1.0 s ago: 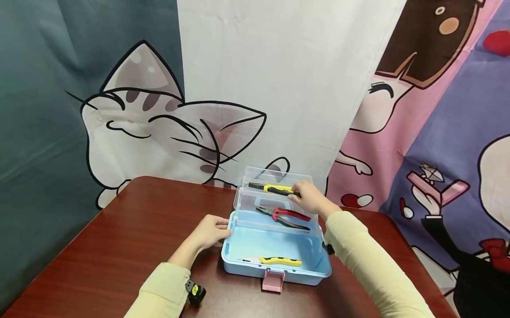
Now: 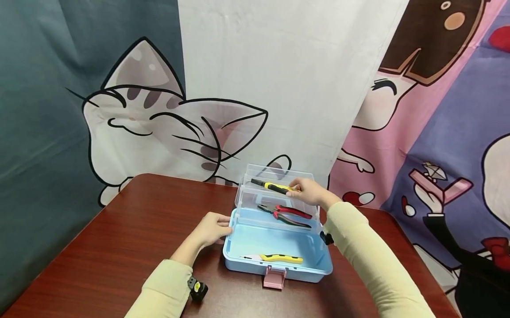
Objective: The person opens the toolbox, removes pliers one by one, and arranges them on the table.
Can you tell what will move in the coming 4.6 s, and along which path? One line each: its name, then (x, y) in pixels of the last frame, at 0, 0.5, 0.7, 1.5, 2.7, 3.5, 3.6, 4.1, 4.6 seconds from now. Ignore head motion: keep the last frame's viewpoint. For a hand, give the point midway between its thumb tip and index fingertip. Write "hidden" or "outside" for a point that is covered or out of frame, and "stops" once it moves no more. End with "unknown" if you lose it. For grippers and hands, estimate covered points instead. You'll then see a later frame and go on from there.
yellow and black pliers: (273, 186) (274, 184) (274, 183) (277, 184) (288, 184) (299, 188) (300, 189) (307, 194) (310, 199)
right hand: (287, 190) (288, 192) (287, 192) (289, 194) (300, 198) (310, 203) (312, 205) (318, 211) (321, 216)

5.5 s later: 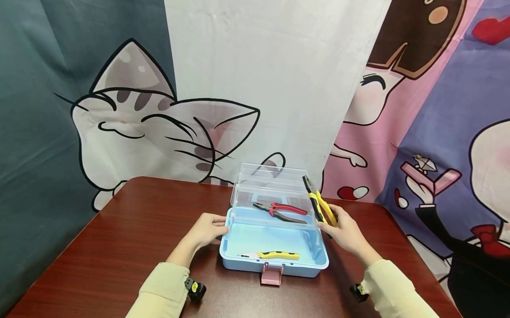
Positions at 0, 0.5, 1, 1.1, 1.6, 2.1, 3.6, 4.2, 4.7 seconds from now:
yellow and black pliers: (316, 198) (322, 201) (327, 205) (328, 206) (331, 209) (333, 213) (335, 221) (337, 224) (336, 226)
right hand: (323, 215) (327, 220) (332, 223) (333, 224) (335, 228) (337, 232) (343, 241) (344, 244) (344, 246)

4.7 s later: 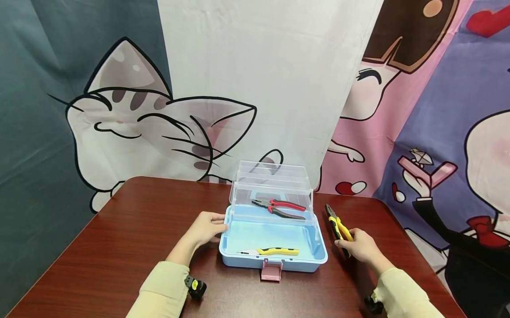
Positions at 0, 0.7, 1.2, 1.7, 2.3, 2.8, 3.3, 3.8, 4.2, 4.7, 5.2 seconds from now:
yellow and black pliers: (335, 222) (334, 226) (334, 225) (333, 223) (334, 223) (337, 224) (342, 227) (343, 233) stops
right hand: (343, 241) (341, 246) (341, 246) (340, 247) (340, 248) (340, 244) (340, 238) (340, 234) (338, 231) (335, 227) (330, 224)

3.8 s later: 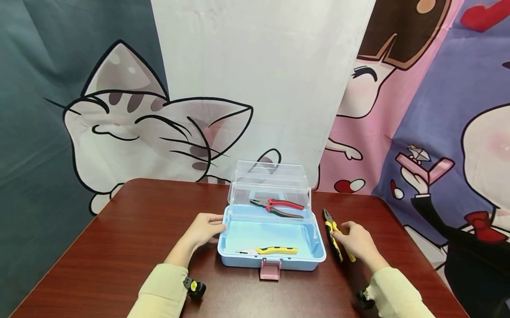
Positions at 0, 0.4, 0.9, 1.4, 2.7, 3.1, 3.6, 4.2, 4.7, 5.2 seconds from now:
right hand: (338, 232) (337, 229) (333, 225) (328, 222) (316, 215) (312, 215) (307, 214) (303, 212) stops

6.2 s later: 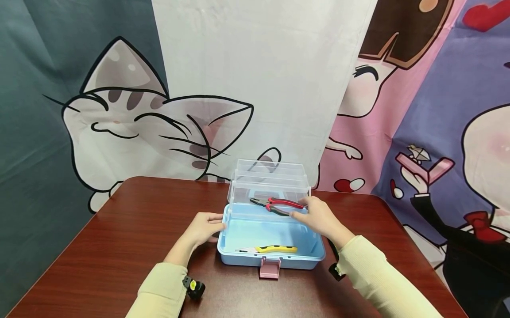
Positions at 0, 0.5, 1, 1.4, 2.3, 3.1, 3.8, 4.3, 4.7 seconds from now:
right hand: (294, 210) (292, 207) (287, 205) (284, 205) (280, 204) (277, 207) (278, 208) (278, 208) (282, 210)

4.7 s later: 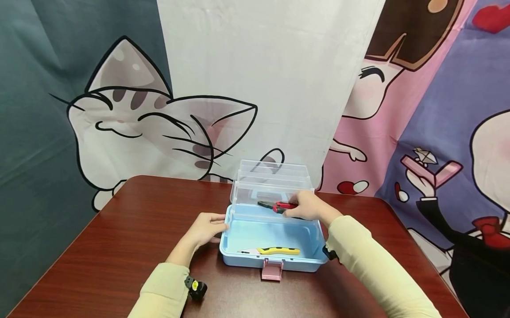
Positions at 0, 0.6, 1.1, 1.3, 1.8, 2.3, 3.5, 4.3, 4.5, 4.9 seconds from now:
red and black pliers: (280, 207) (281, 208) (283, 206) (287, 207) (296, 209) (300, 211) (309, 216) (314, 222) stops
right hand: (285, 212) (286, 214) (289, 214) (293, 215) (303, 217) (307, 220) (316, 227) (322, 232) stops

